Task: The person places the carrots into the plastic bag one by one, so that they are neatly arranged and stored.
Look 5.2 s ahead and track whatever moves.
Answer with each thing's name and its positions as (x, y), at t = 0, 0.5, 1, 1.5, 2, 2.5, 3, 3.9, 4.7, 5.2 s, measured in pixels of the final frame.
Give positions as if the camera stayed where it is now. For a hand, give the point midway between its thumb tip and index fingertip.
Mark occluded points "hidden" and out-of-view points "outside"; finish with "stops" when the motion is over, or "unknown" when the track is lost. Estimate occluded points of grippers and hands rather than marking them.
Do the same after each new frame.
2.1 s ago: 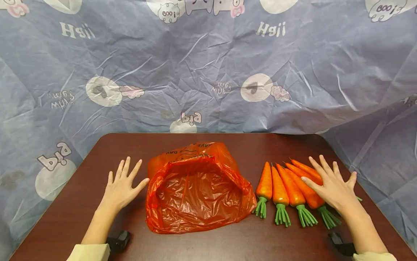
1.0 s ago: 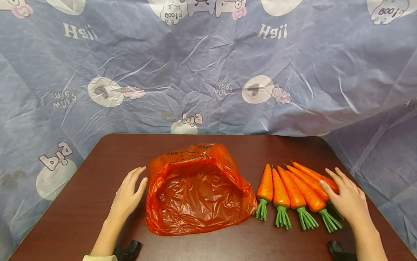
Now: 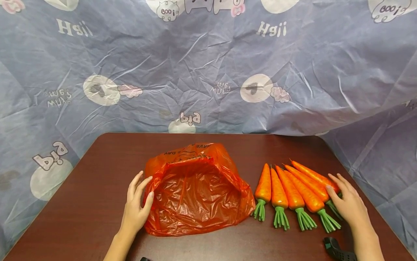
orange carrot with green top: (322, 179) (322, 179) (325, 182) (331, 186) (334, 187) (331, 181) (318, 175) (285, 176) (252, 196) (225, 209)
left hand: (157, 186) (164, 191) (163, 190) stops
right hand: (334, 180) (332, 181) (335, 183) (339, 189) (343, 188) (338, 184) (324, 178) (293, 181) (260, 201) (232, 213)

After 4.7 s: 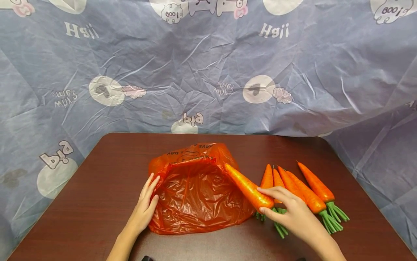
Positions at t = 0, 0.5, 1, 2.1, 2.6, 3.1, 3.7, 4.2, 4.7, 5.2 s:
orange carrot with green top: (255, 194) (228, 207) (211, 205) (175, 192) (168, 192) (165, 196) stops
right hand: (262, 200) (235, 212) (215, 209) (178, 193) (169, 192) (165, 195) (167, 198) (175, 193) (186, 185) (201, 184)

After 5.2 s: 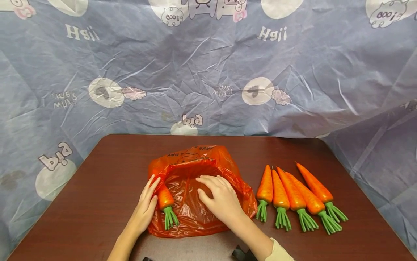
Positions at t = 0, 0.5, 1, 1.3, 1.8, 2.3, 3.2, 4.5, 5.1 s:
orange carrot with green top: (321, 190) (321, 190) (321, 190) (321, 190) (321, 190) (321, 190) (320, 188) (325, 183) (302, 182)
right hand: (201, 185) (226, 182) (249, 183) (263, 182) (290, 175) (314, 173) (321, 188) (326, 186) (304, 186)

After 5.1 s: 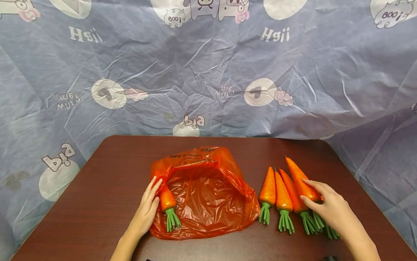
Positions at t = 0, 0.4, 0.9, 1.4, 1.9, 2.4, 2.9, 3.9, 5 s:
orange carrot with green top: (306, 186) (288, 193) (267, 202) (243, 212) (219, 206) (199, 196) (183, 191) (178, 192) (180, 194)
right hand: (307, 189) (289, 195) (269, 205) (244, 217) (221, 210) (201, 198) (184, 193) (178, 194) (183, 193)

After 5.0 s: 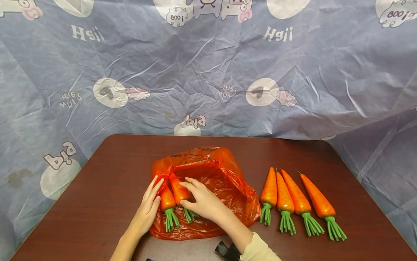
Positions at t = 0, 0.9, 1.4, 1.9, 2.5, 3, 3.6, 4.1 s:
right hand: (184, 193) (208, 186) (230, 190) (262, 191) (302, 183) (320, 188) (320, 196) (323, 195)

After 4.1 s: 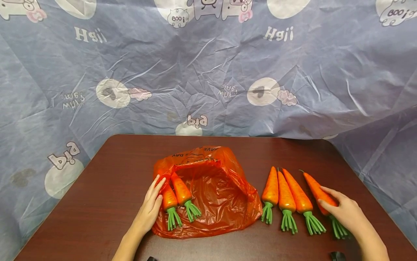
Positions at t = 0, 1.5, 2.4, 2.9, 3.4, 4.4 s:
orange carrot with green top: (325, 201) (284, 208) (241, 211) (219, 201) (205, 192) (193, 187)
right hand: (325, 194) (282, 201) (237, 208) (217, 199) (204, 190) (192, 182)

